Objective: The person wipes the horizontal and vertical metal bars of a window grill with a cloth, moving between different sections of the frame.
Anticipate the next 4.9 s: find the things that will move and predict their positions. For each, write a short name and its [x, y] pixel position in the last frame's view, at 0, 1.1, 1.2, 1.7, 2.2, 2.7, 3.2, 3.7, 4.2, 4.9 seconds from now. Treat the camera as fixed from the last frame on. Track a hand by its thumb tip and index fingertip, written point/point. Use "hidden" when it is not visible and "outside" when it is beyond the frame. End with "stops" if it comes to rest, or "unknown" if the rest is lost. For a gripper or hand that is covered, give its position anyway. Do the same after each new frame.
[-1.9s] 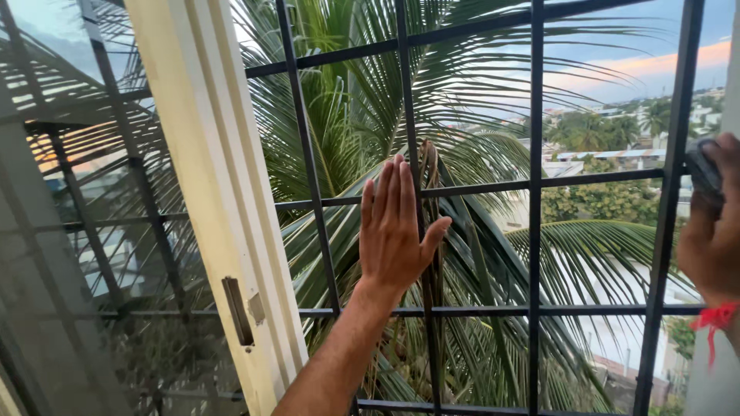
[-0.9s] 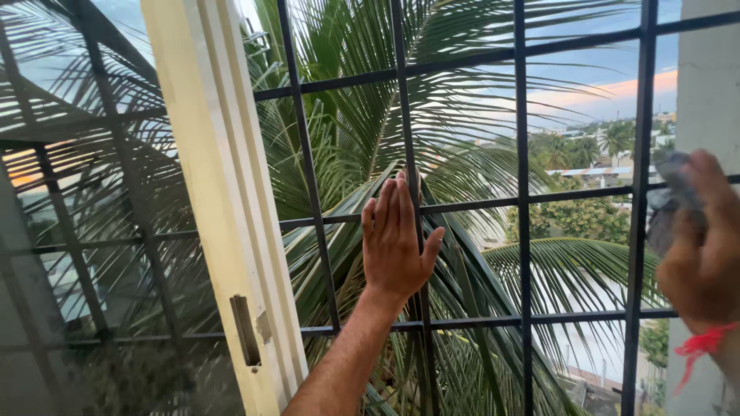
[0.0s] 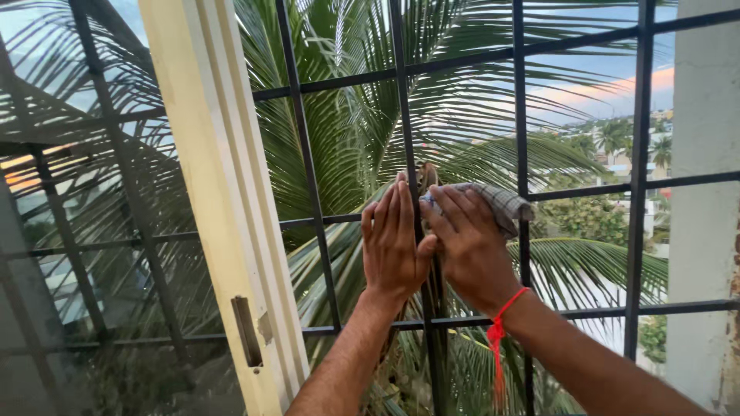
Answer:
grey checkered cloth: [488, 206] [379, 218] [388, 218] [385, 218] [408, 281] [415, 318] [422, 326] [481, 315] [517, 352] [531, 414]
left hand: [434, 237]/[399, 182] [356, 201]/[366, 166] [378, 193]/[373, 161] [389, 192]/[369, 195] [392, 237]/[388, 248] [423, 308]/[392, 300] [448, 345]/[454, 335] [473, 313]/[480, 288] [526, 349]/[483, 313] [506, 366]/[493, 334]
right hand: [452, 223]/[432, 198] [518, 200]/[534, 174] [519, 209]/[534, 178] [521, 205]/[533, 182] [523, 210]/[534, 177] [523, 208]/[535, 173] [522, 214]/[535, 172] [523, 216]/[534, 169] [539, 282]/[531, 239] outside/[534, 382]

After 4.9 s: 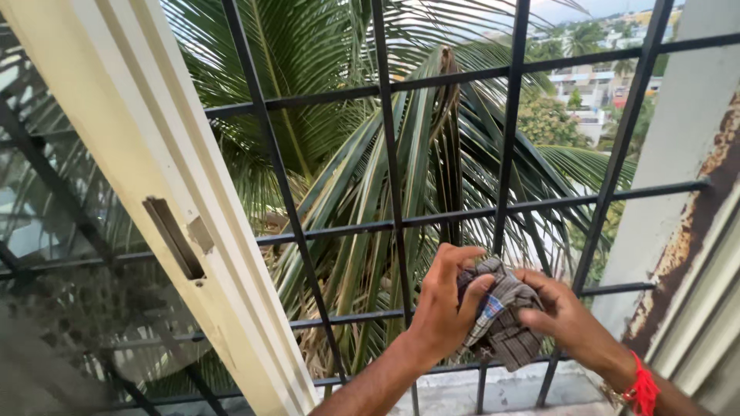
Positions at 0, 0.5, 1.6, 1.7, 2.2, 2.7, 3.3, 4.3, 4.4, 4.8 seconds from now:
grey checkered cloth: [502, 314] [520, 307] [546, 224] [544, 227] [660, 200] [623, 204] [624, 208] [431, 238] [447, 231] [397, 285]
left hand: [485, 276]/[475, 248] [486, 288]/[481, 256] [433, 231]/[388, 194] [431, 230]/[388, 196] [422, 227]/[388, 201] [418, 225]/[390, 207] [417, 227]/[389, 206] [413, 238]/[390, 196] [409, 250]/[387, 198] [383, 289]/[354, 234]
right hand: [518, 314]/[502, 284] [537, 301]/[528, 272] [540, 254]/[525, 207] [556, 258]/[545, 213] [639, 221]/[635, 180] [633, 222]/[641, 185] [613, 233]/[633, 188] [431, 259]/[420, 228] [430, 254]/[418, 231] [421, 285]/[409, 255]

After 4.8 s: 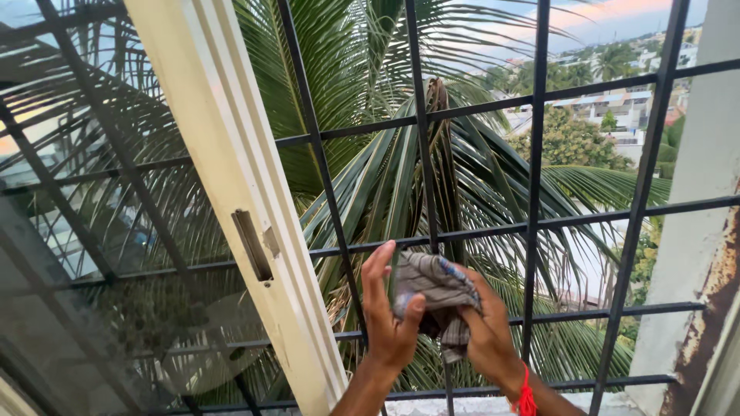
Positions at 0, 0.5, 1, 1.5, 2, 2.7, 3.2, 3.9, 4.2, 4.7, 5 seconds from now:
grey checkered cloth: [434, 295] [399, 258] [409, 247] [413, 336] [418, 337] [497, 322] [523, 350] [584, 318] [611, 335] [664, 310] [662, 307]
left hand: [423, 295]/[393, 247] [390, 239]/[384, 218] [403, 246]/[407, 228] [402, 329]/[400, 307] [399, 339]/[407, 316] [452, 320]/[436, 291] [450, 292]/[419, 249] [460, 305]/[431, 275] [458, 306]/[428, 281] [455, 307]/[427, 288] [455, 305]/[428, 289]
right hand: [456, 296]/[443, 267] [486, 256]/[499, 226] [532, 247]/[545, 219] [530, 245]/[539, 218] [533, 248]/[542, 220] [499, 358]/[496, 334] [531, 381]/[543, 357] [560, 326]/[570, 307] [609, 343]/[614, 333] [635, 330]/[650, 308] [628, 322]/[645, 299]

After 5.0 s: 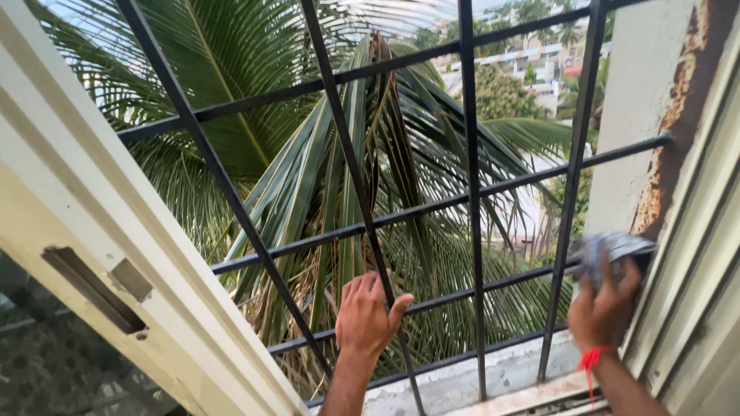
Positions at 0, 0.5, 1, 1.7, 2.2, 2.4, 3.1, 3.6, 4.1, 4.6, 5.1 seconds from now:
grey checkered cloth: [610, 257] [572, 288] [555, 294] [593, 319] [572, 316] [554, 340] [545, 338] [594, 309] [523, 333] [505, 350] [520, 333]
left hand: [411, 295]/[383, 277] [410, 301]/[384, 281] [410, 301]/[381, 280] [405, 313]/[382, 294] [413, 371]/[378, 336] [416, 372]/[381, 335] [416, 372]/[384, 340] stops
right hand: [581, 276]/[595, 250] [564, 322]/[559, 287] [550, 321]/[541, 290] [584, 341]/[582, 323] [569, 345]/[560, 323] [545, 365]/[543, 338] [561, 358]/[547, 329] [578, 335]/[582, 307] [512, 355]/[518, 327] [489, 365]/[497, 337] [498, 354]/[504, 325]

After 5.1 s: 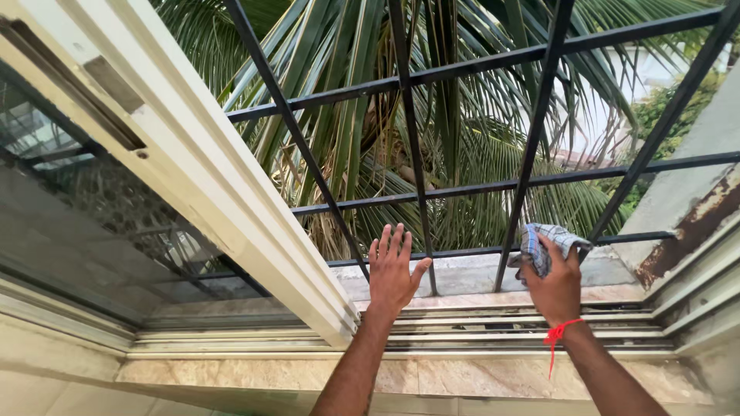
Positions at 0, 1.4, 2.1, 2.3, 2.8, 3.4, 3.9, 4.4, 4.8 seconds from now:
grey checkered cloth: [549, 246] [452, 263] [405, 259] [417, 264] [399, 257] [345, 226] [353, 223] [325, 175] [316, 152]
left hand: [429, 258]/[407, 233] [432, 266]/[413, 237] [415, 269]/[413, 251] [415, 276]/[418, 258] [392, 279]/[399, 258] [355, 247]/[329, 228] [364, 239]/[340, 222] [319, 182]/[295, 163] [306, 158]/[295, 144]
right hand: [519, 261]/[535, 235] [448, 285]/[448, 252] [483, 278]/[483, 259] [516, 274]/[520, 254] [513, 297]/[511, 269] [507, 325]/[502, 300] [496, 329]/[486, 302] [524, 332]/[516, 308] [520, 324]/[513, 302]

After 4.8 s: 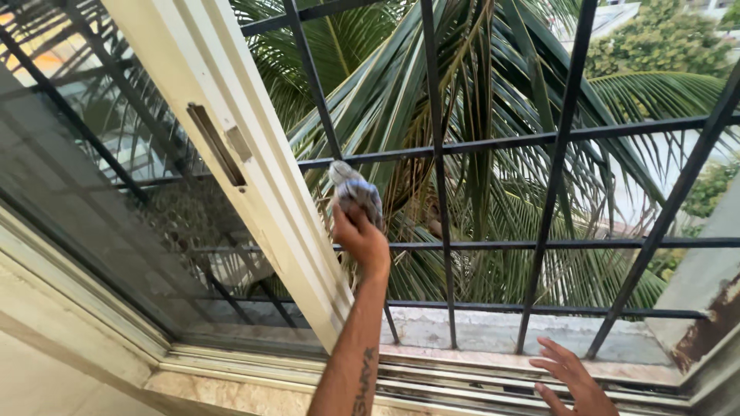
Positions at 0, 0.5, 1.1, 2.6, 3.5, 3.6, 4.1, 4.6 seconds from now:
grey checkered cloth: [356, 195] [321, 72] [325, 82] [673, 17] [661, 91] outside [731, 19] outside
left hand: [347, 199]/[339, 187] [307, 95]/[281, 70] [310, 90]/[311, 76] [458, 124]/[428, 61] [457, 112]/[410, 50] [457, 109]/[410, 48] [463, 108]/[429, 65] [472, 116]/[451, 96]
right hand: [538, 385]/[532, 360] [613, 312]/[642, 272] [583, 284]/[592, 252] [653, 89]/[668, 43] [666, 145]/[642, 117] outside [738, 97]/[736, 16] outside

